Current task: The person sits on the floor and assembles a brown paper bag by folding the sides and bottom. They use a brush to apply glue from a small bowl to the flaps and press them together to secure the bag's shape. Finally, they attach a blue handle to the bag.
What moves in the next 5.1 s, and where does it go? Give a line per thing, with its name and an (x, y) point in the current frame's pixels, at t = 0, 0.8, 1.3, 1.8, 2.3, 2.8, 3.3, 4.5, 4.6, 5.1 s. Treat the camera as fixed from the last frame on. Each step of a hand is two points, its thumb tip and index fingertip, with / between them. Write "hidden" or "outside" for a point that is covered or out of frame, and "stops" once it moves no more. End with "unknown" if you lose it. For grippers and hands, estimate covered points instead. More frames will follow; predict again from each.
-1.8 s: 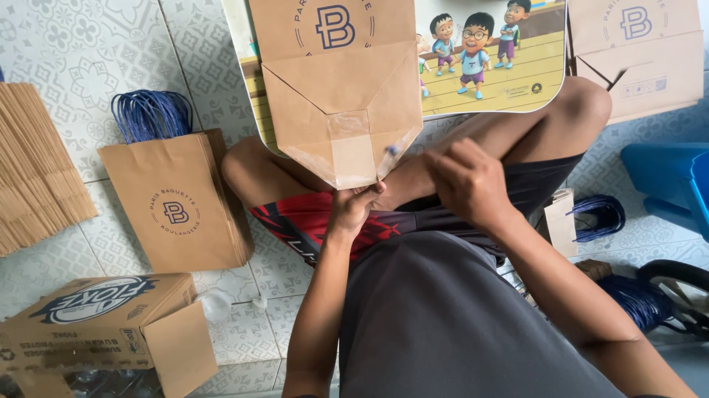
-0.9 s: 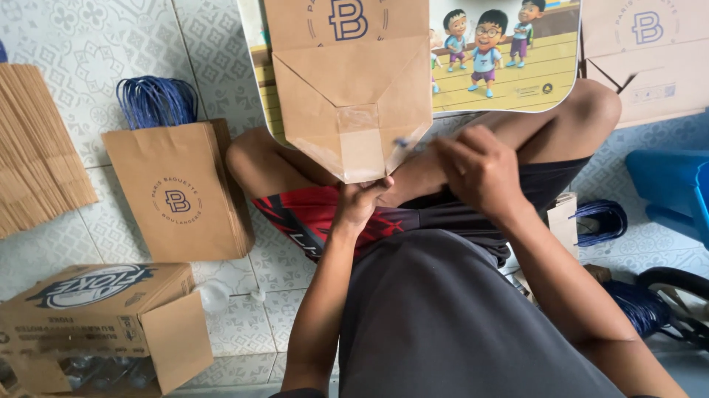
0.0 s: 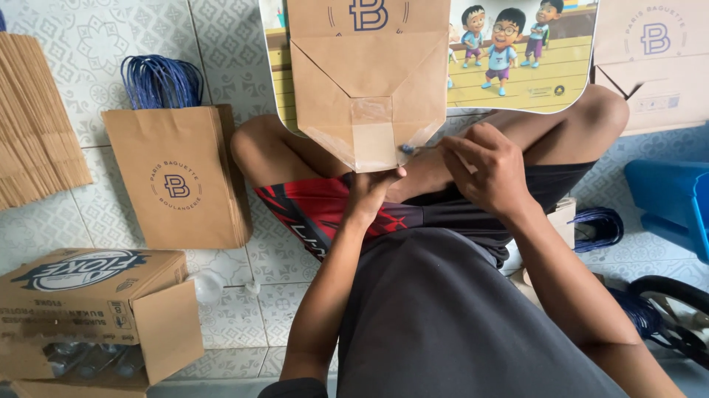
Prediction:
brown Paris Baguette paper bag: (369, 44) (372, 39) (384, 37) (385, 29) (381, 25) (378, 20) (379, 16) (383, 18) stops
thin glue brush with blue tip: (429, 147) (463, 120) (498, 134) (481, 126) (544, 77) outside (574, 8) stops
left hand: (407, 180)/(382, 146) (413, 177)/(406, 169) (347, 161)/(313, 136) (361, 141)/(348, 85) (360, 119)/(365, 85) (354, 107)/(356, 80) (362, 93)/(358, 78) (409, 100)/(415, 70) stops
right hand: (445, 147)/(441, 143) (480, 123)/(477, 119) (503, 131)/(496, 139) (489, 122)/(479, 127) (523, 71)/(523, 72) outside (416, 116)/(417, 86) (409, 134)/(419, 87) (407, 140)/(417, 88) (447, 133)/(443, 108)

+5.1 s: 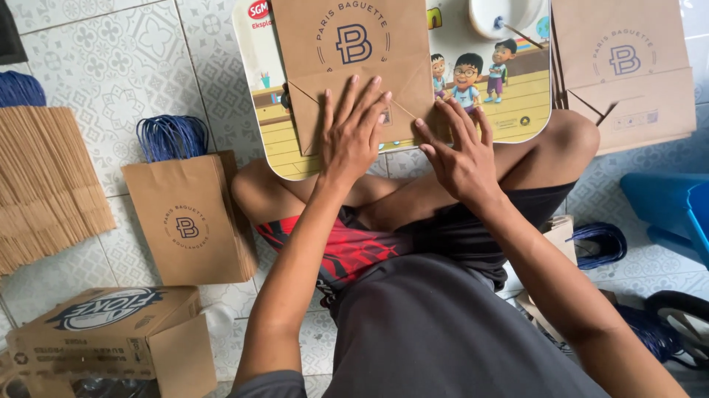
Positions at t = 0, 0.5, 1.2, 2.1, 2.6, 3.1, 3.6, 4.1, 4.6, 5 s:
brown Paris Baguette paper bag: (353, 46) (352, 35) (366, 29) (364, 22) (358, 28) (361, 22) (334, 47) (322, 73) (345, 83) (361, 95)
left hand: (383, 115)/(391, 93) (408, 132)/(396, 92) (349, 130)/(337, 100) (385, 110)/(389, 85) (402, 106)/(390, 76) (398, 99)/(389, 72) (301, 132)/(293, 106) (271, 153)/(269, 124) (240, 140)/(230, 113) (249, 138)/(239, 107)
right hand: (421, 144)/(415, 121) (427, 137)/(421, 116) (348, 102)/(341, 92) (394, 102)/(388, 79) (416, 115)/(418, 111) (422, 122)/(422, 112) (362, 194)/(355, 176) (377, 139)/(361, 112) (354, 141)/(348, 119) (249, 65)/(234, 31)

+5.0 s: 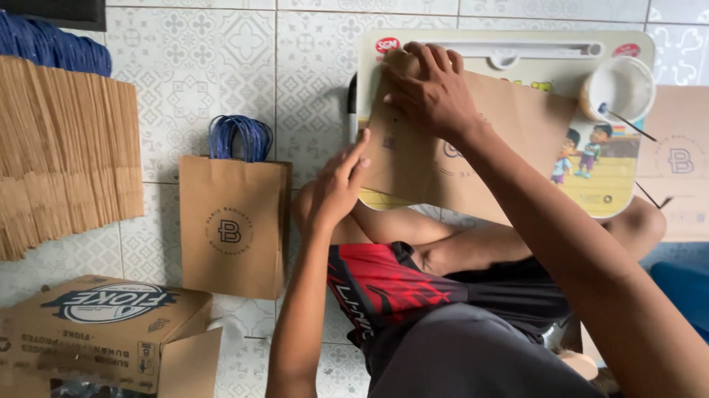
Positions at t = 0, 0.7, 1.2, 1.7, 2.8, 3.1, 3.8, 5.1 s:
brown Paris Baguette paper bag: (465, 142) (463, 130) (409, 175) stops
thin glue brush with blue tip: (628, 124) (628, 124) (628, 124) (628, 124) (628, 124) (628, 124) (628, 124) (610, 111)
blue cord handle with paper strip: hidden hidden hidden hidden (695, 230) (595, 172) (524, 133) (511, 128)
left hand: (366, 164)/(368, 134) (372, 193)/(393, 152) (603, 325)/(608, 315) (684, 340)/(658, 309) (667, 248)/(629, 198) (540, 192)/(513, 152) (472, 166)/(491, 152) (435, 152)/(484, 138)
right hand: (388, 98)/(384, 67) (383, 94)/(381, 55) (629, 297)/(633, 286) (658, 358)/(692, 348) (647, 268)/(695, 242) (572, 213)/(603, 179) (634, 174)/(688, 134) (689, 131)/(685, 129)

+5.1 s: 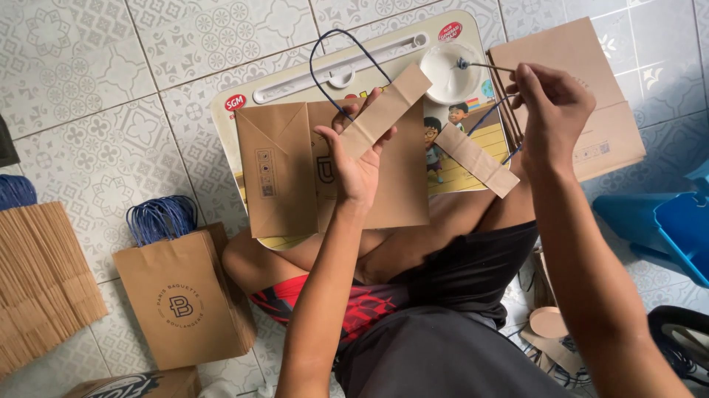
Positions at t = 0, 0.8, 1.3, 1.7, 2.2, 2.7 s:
thin glue brush with blue tip: (489, 67) (450, 178) (391, 219) (410, 209) (403, 228) (448, 190)
blue cord handle with paper strip: (374, 97) (399, 147) (395, 154) (394, 164) (395, 162) (383, 173)
left hand: (316, 129)/(357, 110) (312, 193)/(374, 161) (305, 205)/(369, 166) (306, 221)/(375, 178) (302, 212)/(366, 176) (298, 222)/(356, 187)
right hand: (522, 73)/(522, 72) (472, 190)/(469, 188) (410, 231)/(411, 231) (432, 221)/(433, 223) (426, 236)/(427, 240) (467, 205)/(463, 214)

